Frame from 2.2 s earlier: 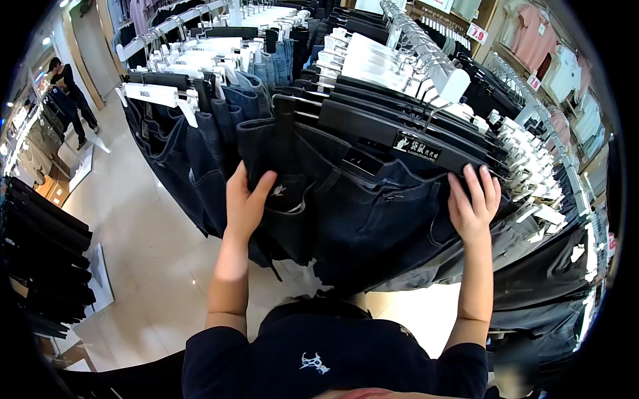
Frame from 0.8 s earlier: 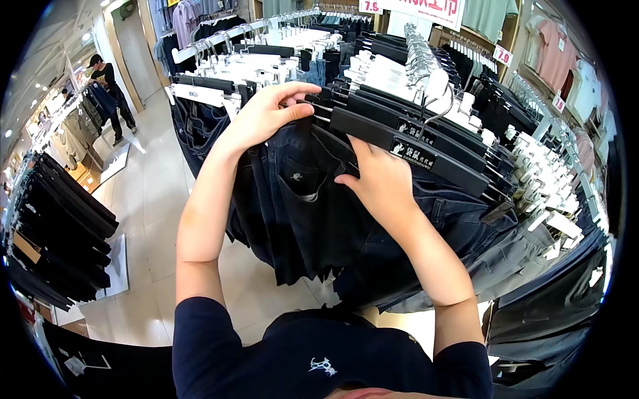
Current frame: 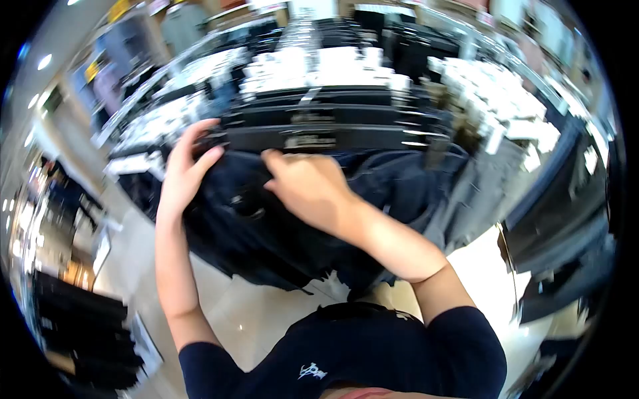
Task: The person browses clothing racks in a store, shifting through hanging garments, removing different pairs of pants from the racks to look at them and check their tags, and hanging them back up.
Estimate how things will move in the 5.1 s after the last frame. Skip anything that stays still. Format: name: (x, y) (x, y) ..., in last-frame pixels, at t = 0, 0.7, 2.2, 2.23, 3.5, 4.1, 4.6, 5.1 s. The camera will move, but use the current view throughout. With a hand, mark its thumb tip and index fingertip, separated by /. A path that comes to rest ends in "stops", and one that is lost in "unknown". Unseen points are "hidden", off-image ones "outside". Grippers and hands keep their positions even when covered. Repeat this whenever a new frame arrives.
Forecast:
dark navy jeans on a black clip hanger: (315, 217) (350, 213) (335, 191) (335, 191) (317, 221) (261, 297) (289, 303) (288, 297)
left hand: (218, 151)/(210, 126) (439, 149)/(441, 134) (307, 156)/(313, 151) (307, 165)/(312, 160) (374, 299)/(358, 285) (291, 318)/(277, 313) (356, 302)/(338, 289) (324, 298)/(310, 288)
right hand: (277, 183)/(280, 171) (440, 177)/(440, 176) (477, 160)/(495, 141) (478, 165)/(499, 144) (390, 271)/(392, 263) (410, 250)/(423, 230) (369, 297)/(359, 282) (387, 193)/(380, 188)

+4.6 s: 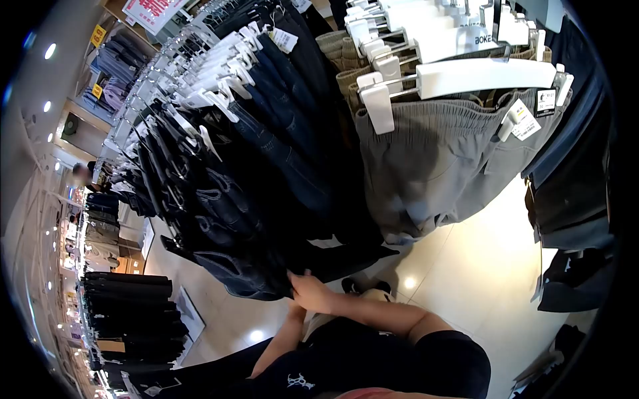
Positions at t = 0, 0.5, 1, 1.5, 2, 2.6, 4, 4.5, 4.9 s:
dark navy jeans on a black clip hanger: (248, 276) (239, 271) (238, 267) (236, 266) (235, 268) (220, 269) (233, 204) (182, 198) (182, 198)
left hand: (310, 280)/(293, 266) (268, 276)/(255, 266) (287, 263)/(277, 254) (276, 262)/(261, 256) (274, 263)/(250, 259) (290, 261)/(273, 253) (254, 337)/(257, 338) (252, 304)/(256, 304) (213, 261)/(209, 260)
right hand: (291, 283)/(285, 267) (328, 169)/(326, 162) (270, 254)/(263, 236) (279, 244)/(273, 233) (293, 218)/(301, 202) (305, 254)/(306, 242) (324, 277)/(329, 277) (278, 265)/(288, 254) (251, 238)/(259, 227)

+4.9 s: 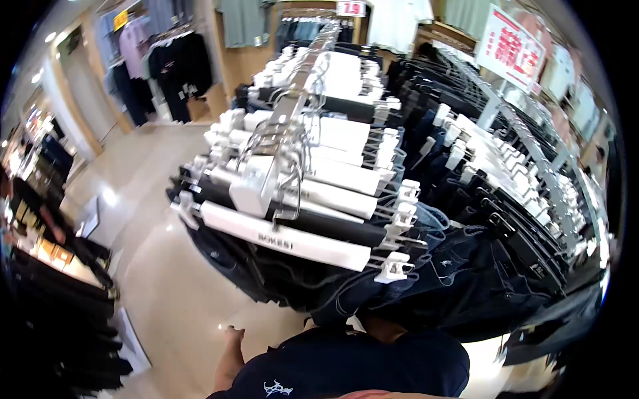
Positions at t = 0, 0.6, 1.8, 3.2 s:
left hand: (245, 330)/(232, 326) (239, 292)/(240, 290) (252, 180)/(259, 177) (261, 162)/(274, 157)
right hand: (324, 313)/(329, 301) (318, 327)/(329, 324) (282, 285)/(285, 289) (212, 165)/(214, 162)

